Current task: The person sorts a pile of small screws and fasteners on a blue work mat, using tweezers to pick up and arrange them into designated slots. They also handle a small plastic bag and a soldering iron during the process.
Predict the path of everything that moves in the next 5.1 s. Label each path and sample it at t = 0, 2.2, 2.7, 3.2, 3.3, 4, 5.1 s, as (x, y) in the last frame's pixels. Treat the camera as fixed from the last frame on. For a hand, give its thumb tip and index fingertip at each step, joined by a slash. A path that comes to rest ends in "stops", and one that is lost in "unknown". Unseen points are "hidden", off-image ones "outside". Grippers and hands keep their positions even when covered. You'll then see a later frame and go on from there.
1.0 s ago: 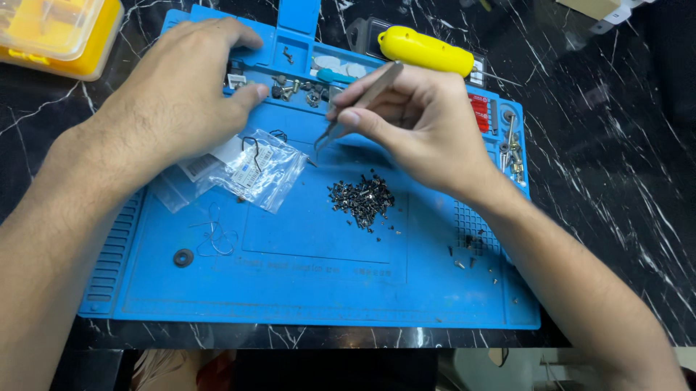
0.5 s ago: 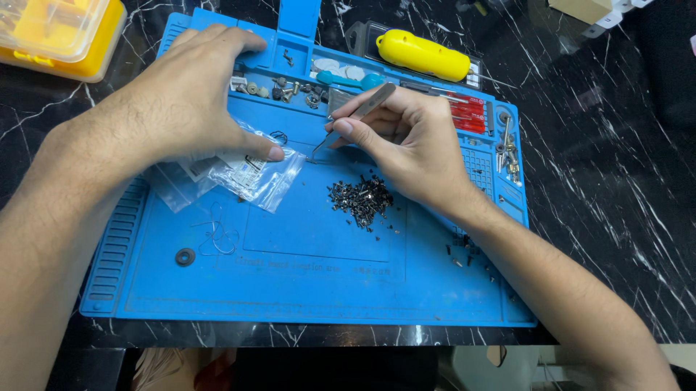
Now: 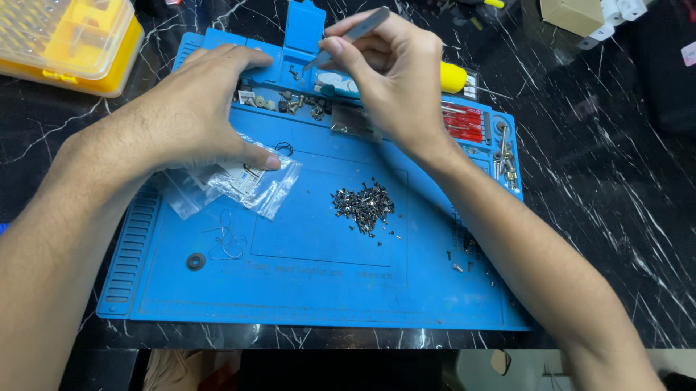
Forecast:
curved metal tweezers: (346, 38) (464, 206) (464, 164) (473, 95) (475, 77) (395, 51) (342, 26)
small black screw: hidden (455, 252) (434, 214) (415, 139) (416, 115) (334, 72) (296, 55)
right hand: (327, 44)/(327, 36) (470, 215)/(454, 210) (473, 170)/(463, 161) (468, 102)/(461, 93) (477, 75)/(466, 68) (401, 43)/(394, 37) (332, 14)/(329, 18)

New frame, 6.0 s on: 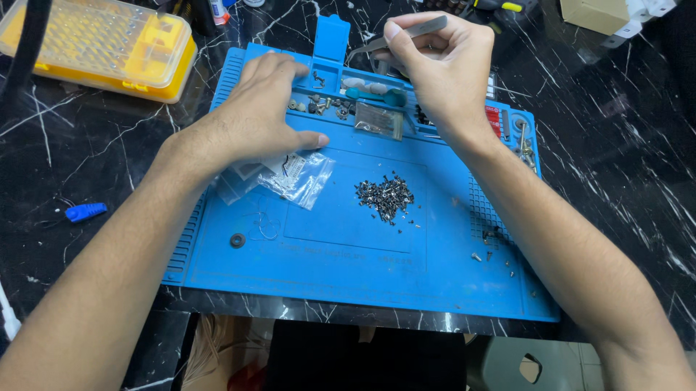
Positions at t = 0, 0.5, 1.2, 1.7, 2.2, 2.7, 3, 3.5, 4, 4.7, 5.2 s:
curved metal tweezers: (396, 38) (399, 39) (426, 39) (439, 118) (498, 161) (543, 212) (571, 224) (563, 223) (594, 190) (593, 183) (588, 184)
left hand: (325, 143)/(307, 65) (331, 135)/(309, 56) (328, 140)/(308, 65) (344, 157)/(317, 76) (343, 183)/(313, 83) (432, 255)/(454, 204) (431, 257)/(450, 212) (433, 259)/(451, 214) (428, 250)/(443, 205) stops
right hand: (386, 26)/(385, 28) (390, 29)/(387, 32) (404, 29)/(408, 17) (433, 128)/(423, 114) (488, 180)/(482, 177) (545, 241)/(525, 232) (579, 256)/(558, 249) (575, 247)/(553, 240) (599, 208)/(583, 197) (596, 207)/(574, 195) (591, 209)/(569, 196)

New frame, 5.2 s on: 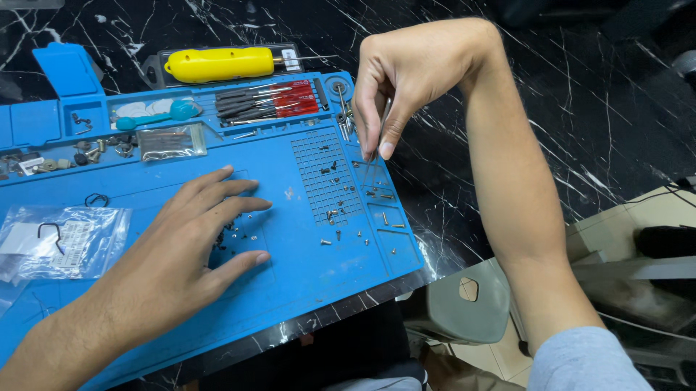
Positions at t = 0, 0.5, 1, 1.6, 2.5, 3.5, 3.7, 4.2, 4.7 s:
curved metal tweezers: (380, 136) (374, 132) (355, 119) (363, 99) (193, 146) (197, 162) (192, 117) (240, 114) (177, 85)
small black screw: hidden hidden hidden hidden hidden (181, 206) (162, 174) (244, 166) (145, 141)
left hand: (267, 260)/(271, 207) (264, 258)/(268, 205) (263, 257)/(265, 205) (260, 258)/(264, 205) (66, 163)/(58, 121) (70, 172)/(59, 129) (69, 171)/(60, 128) (72, 171)/(62, 125) (77, 173)/(66, 128)
right hand: (390, 159)/(371, 152) (383, 155)/(364, 148) (360, 146)/(344, 133) (364, 130)/(345, 116) (179, 156)/(188, 145) (186, 161)/(195, 155) (176, 112)/(188, 111) (228, 61)/(239, 62) (169, 69)/(176, 88)

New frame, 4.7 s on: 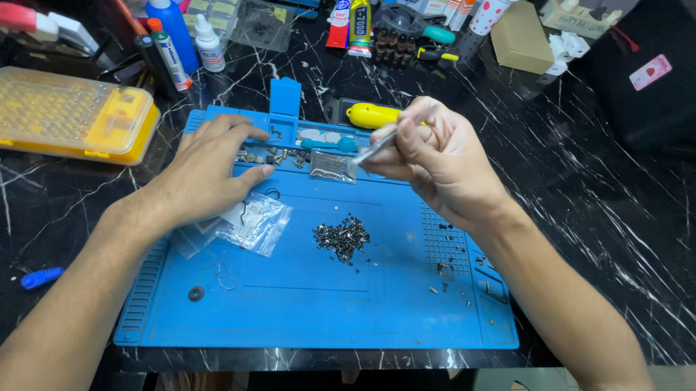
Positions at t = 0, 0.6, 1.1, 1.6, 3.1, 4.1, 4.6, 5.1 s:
curved metal tweezers: (394, 135) (322, 97) (361, 167) (364, 172) (374, 179) (380, 168) (410, 180) (342, 108)
small black screw: hidden hidden hidden hidden (343, 220) (347, 209) (390, 226) (297, 131)
right hand: (400, 125)/(386, 135) (312, 95)/(319, 92) (348, 181)/(352, 174) (353, 187)/(358, 177) (368, 189)/(374, 181) (375, 170)/(383, 163) (420, 156)/(421, 149) (330, 106)/(339, 102)

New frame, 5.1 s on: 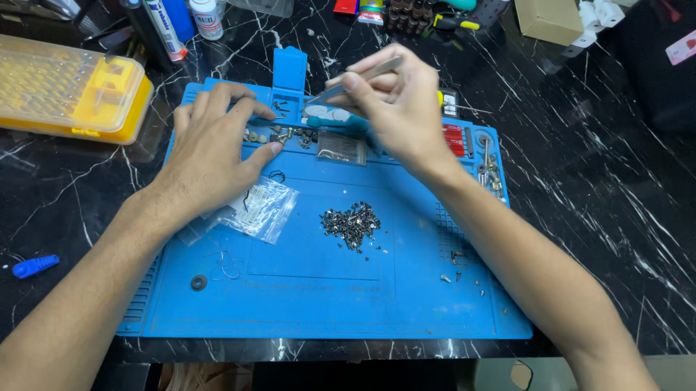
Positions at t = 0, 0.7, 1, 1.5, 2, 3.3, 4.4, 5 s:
curved metal tweezers: (355, 80) (374, 146) (372, 151) (371, 155) (380, 138) (396, 118) (389, 166) (389, 163)
tiny white washer: (348, 192) (348, 192) (348, 192) (344, 192) (346, 175) (350, 157) (347, 188) (347, 188)
right hand: (342, 78)/(351, 74) (361, 158)/(363, 150) (361, 165)/(360, 156) (358, 172)/(351, 158) (368, 148)/(371, 139) (393, 116)/(386, 105) (380, 171)/(375, 158) (381, 167)/(378, 157)

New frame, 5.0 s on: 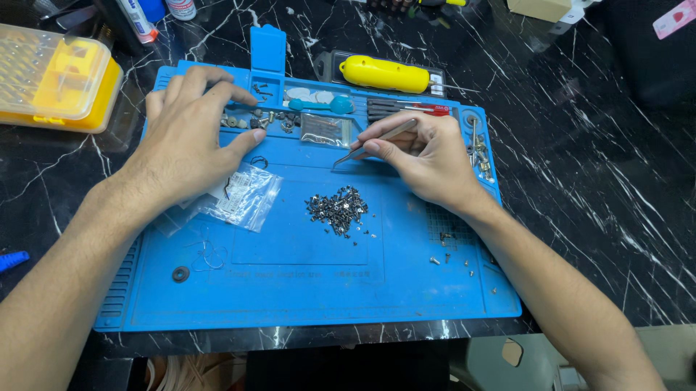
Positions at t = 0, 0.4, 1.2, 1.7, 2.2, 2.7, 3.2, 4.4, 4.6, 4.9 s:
curved metal tweezers: (374, 143) (403, 129) (320, 53) (298, 32) (308, 40) (316, 49) (279, 51) (274, 37) (284, 35) (290, 39)
tiny white washer: (332, 171) (349, 168) (268, 90) (248, 77) (258, 82) (268, 92) (239, 90) hidden hidden hidden
blue compartment lid: hidden (234, 86) (234, 49) stops
blue compartment lid: hidden hidden hidden (206, 93) (201, 50) (192, 67) (205, 88) stops
left hand: (260, 134)/(253, 101) (220, 109)/(236, 82) (218, 33)/(212, 10) (209, 118)/(224, 63) (199, 26)/(201, 32) (220, 52)/(200, 66) (217, 74)/(228, 41) (222, 110)/(238, 114) (223, 115)/(234, 113) (220, 112)/(246, 107)
right hand: (366, 147)/(363, 137) (411, 126)/(407, 115) (314, 48)/(313, 42) (292, 28)/(293, 23) (305, 34)/(305, 30) (315, 43)/(313, 39) (268, 60)/(266, 53) (263, 46)/(254, 38) (275, 43)/(266, 36) (280, 48)/(272, 39)

